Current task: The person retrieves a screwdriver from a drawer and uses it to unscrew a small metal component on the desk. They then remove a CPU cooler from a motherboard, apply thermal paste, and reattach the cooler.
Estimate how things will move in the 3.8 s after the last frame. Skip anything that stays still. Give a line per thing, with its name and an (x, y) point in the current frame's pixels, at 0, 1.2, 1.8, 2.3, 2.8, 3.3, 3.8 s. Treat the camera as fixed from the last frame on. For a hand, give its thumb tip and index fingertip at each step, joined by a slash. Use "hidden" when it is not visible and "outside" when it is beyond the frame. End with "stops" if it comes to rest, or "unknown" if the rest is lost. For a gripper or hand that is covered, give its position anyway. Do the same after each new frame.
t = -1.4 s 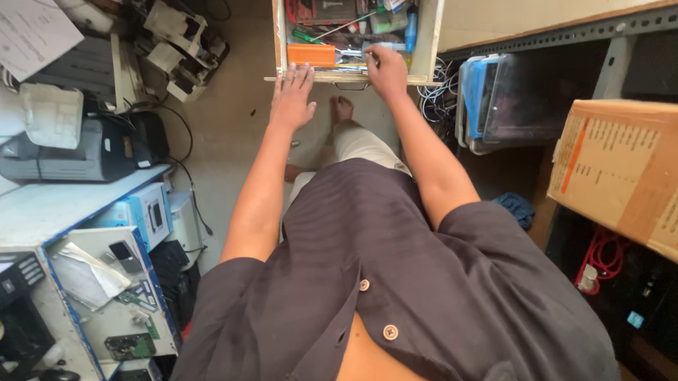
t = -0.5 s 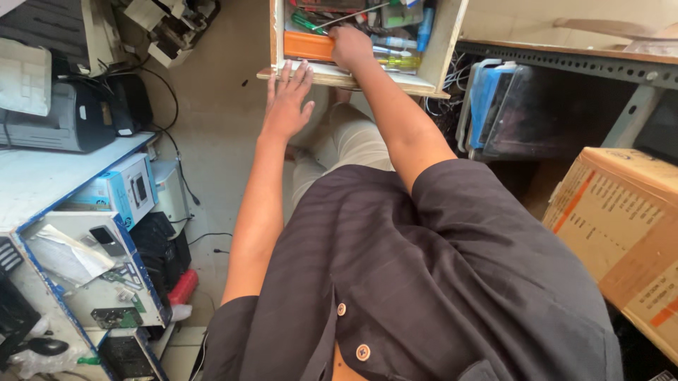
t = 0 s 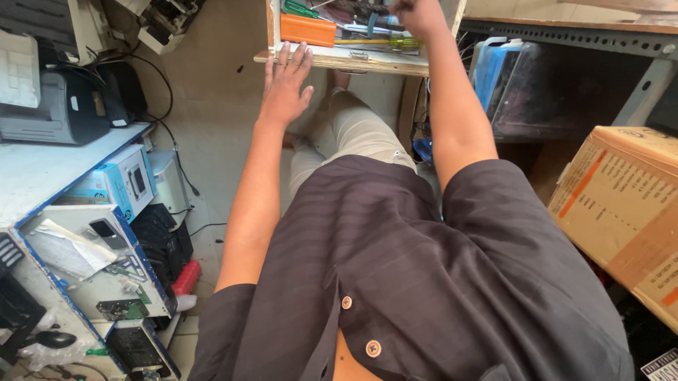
green-handled screwdriver: (314, 14) (332, 12) (279, 62) (278, 63) (282, 62) (269, 61) (264, 63)
thermal paste syringe: (401, 24) (401, 24) (383, 22) (393, 21) (339, 70) (337, 52) (322, 66)
left hand: (316, 87)/(315, 42) (325, 58)/(309, 23) (304, 41)/(311, 13) (301, 38)/(308, 12) (309, 43)/(318, 19) (299, 41)/(315, 27) (289, 45)/(308, 39)
right hand: (389, 7)/outside (341, 24)/(341, 15) (384, 16)/outside (391, 25)/(399, 10) (326, 80)/(331, 82) (324, 66)/(341, 62) (327, 78)/(332, 60)

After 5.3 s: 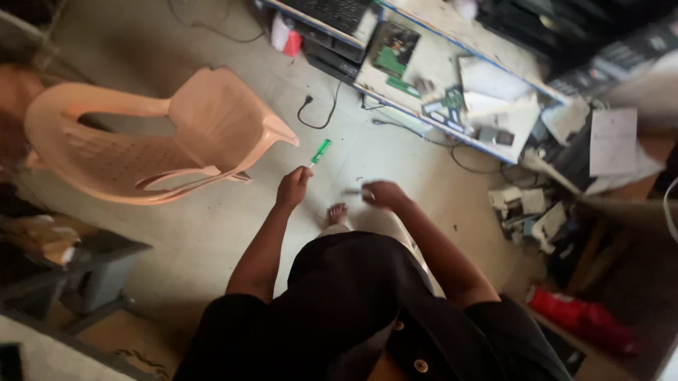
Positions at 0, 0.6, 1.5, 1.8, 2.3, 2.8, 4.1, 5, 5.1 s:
green-handled screwdriver: (315, 160) (246, 120) (211, 37) (214, 36) (219, 35) (224, 33) (276, 22) (293, 40) (293, 40)
thermal paste syringe: (358, 192) (360, 10) (387, 3) (387, 3) (387, 3) hidden hidden hidden hidden
peach plastic armchair: (169, 138) (169, 138) (209, 87) (201, 95) (209, 75) (218, 54) hidden hidden hidden
left hand: (312, 164)/(314, 169) (250, 120)/(248, 124) (226, 32)/(222, 54) (234, 52)/(221, 56) (245, 56)/(236, 58) (234, 45)/(227, 48) (269, 14)/outside outside outside
right hand: (358, 199)/(357, 183) (343, 0)/outside (288, 103)/(284, 110) (289, 97)/(286, 104) (314, 80)/(320, 87) (310, 87)/(310, 87) (277, 31)/(282, 24) (292, 44)/(296, 42) (292, 43)/(297, 41)

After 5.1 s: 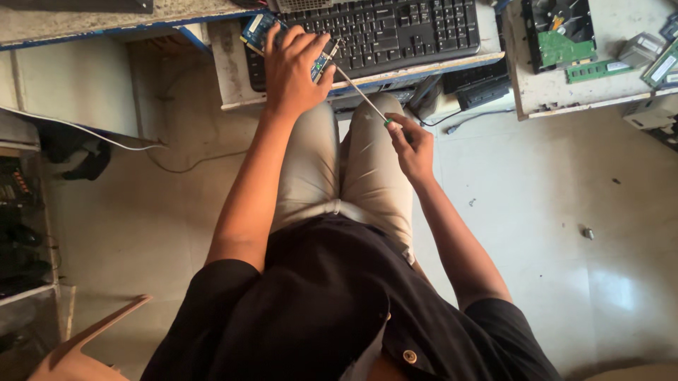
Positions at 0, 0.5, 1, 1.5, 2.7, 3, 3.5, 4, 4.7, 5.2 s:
green-handled screwdriver: (381, 117) (380, 114) (379, 116) (379, 117) (378, 113) (389, 112) (385, 118) (381, 111) (390, 113) (359, 125)
blue graphics card with metal bracket: (288, 47) (286, 46) (286, 45) (288, 45) (288, 47) (289, 47) (289, 47) (307, 55) (297, 50) (265, 69)
right hand: (387, 121)/(384, 114) (384, 118)/(382, 111) (382, 118)/(379, 111) (383, 118)/(380, 111) (382, 126)/(383, 114) (384, 120)/(393, 104) (399, 115)/(382, 123) (384, 127)/(383, 111) (393, 126)/(394, 110) (368, 139)/(365, 117)

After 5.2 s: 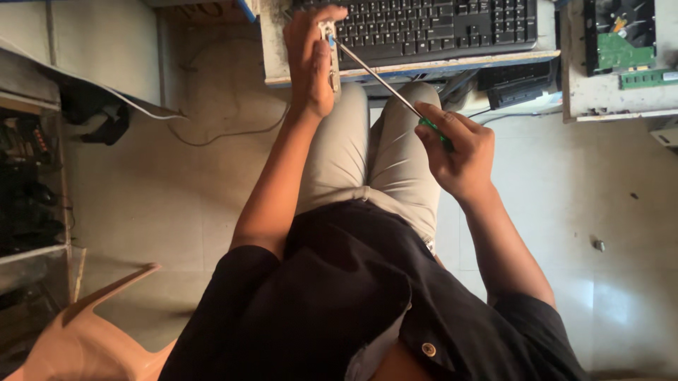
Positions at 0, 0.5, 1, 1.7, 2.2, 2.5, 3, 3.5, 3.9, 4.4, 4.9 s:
green-handled screwdriver: (413, 111) (421, 113) (433, 142) (455, 139) (456, 146) (455, 128) (446, 139) (447, 141) (425, 174) (406, 165) (456, 157)
blue graphics card with metal bracket: (323, 44) (318, 34) (305, 43) (317, 60) (316, 61) (324, 55) (325, 54) (325, 55) (318, 54) (315, 61) (348, 73)
left hand: (322, 46)/(339, 16) (337, 42)/(345, 24) (347, 60)/(356, 44) (358, 78)/(365, 63) (357, 85)/(365, 58) (357, 80)/(364, 45) (348, 60)/(363, 46) (353, 64)/(363, 50) (361, 78)/(365, 62) (342, 71)/(344, 67) (353, 71)/(358, 62)
right hand: (419, 127)/(421, 103) (428, 129)/(428, 106) (449, 151)/(424, 143) (460, 150)/(464, 133) (456, 154)/(473, 135) (453, 145)/(472, 130) (446, 154)/(463, 135) (446, 156)/(462, 134) (445, 176)/(412, 170) (426, 198)/(411, 152) (449, 171)/(470, 158)

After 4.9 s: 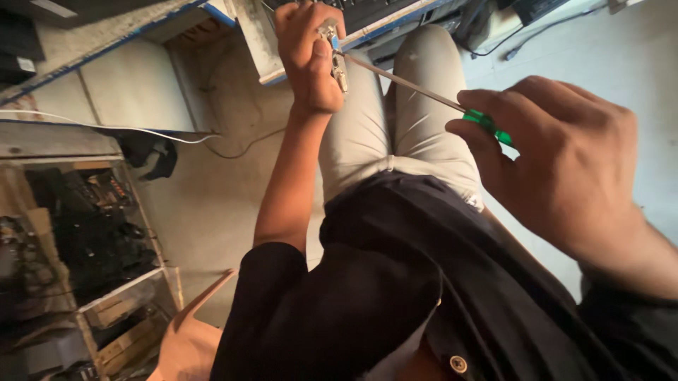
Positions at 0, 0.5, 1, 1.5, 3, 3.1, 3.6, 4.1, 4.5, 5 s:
green-handled screwdriver: (456, 106) (453, 115) (438, 134) (465, 59) (521, 220) (522, 224) (483, 190) (527, 174) (487, 150) (444, 149)
blue graphics card with metal bracket: (328, 48) (328, 52) (331, 54) (341, 30) (433, 194) (433, 193) (449, 200) (444, 181) (440, 174) (436, 171)
left hand: (330, 45)/(337, 32) (326, 42)/(339, 30) (333, 46)/(347, 34) (327, 7)/outside (447, 161)/(440, 172) (443, 157)/(444, 163) (461, 163)/(461, 181) (450, 144)/(450, 157) (447, 137)/(448, 148) (447, 139)/(440, 144)
right hand: (452, 123)/(471, 102) (450, 133)/(471, 115) (460, 140)/(459, 127) (463, 73)/(512, 40) (512, 261)/(545, 260) (513, 271)/(549, 274) (503, 223)/(529, 214) (526, 230)/(587, 199) (508, 184)/(562, 171) (466, 182)/(515, 174)

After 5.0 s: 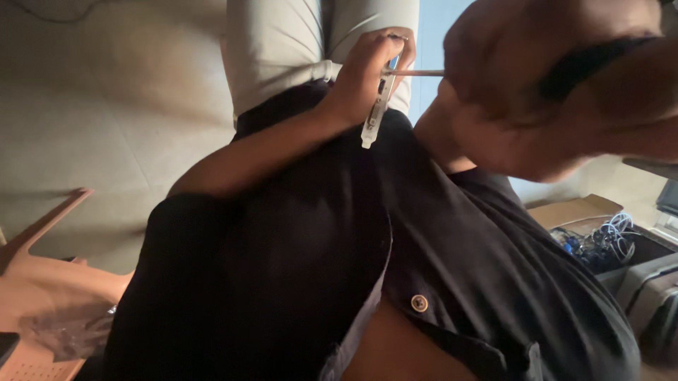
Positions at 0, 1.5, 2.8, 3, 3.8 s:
green-handled screwdriver: (450, 74) hidden outside outside outside
blue graphics card with metal bracket: (381, 95) (414, 50) outside outside outside
left hand: (402, 57)/(391, 61) outside/(452, 14) outside outside outside
right hand: (465, 123)/(537, 123) (435, 48)/outside (367, 3)/outside (359, 11)/outside outside

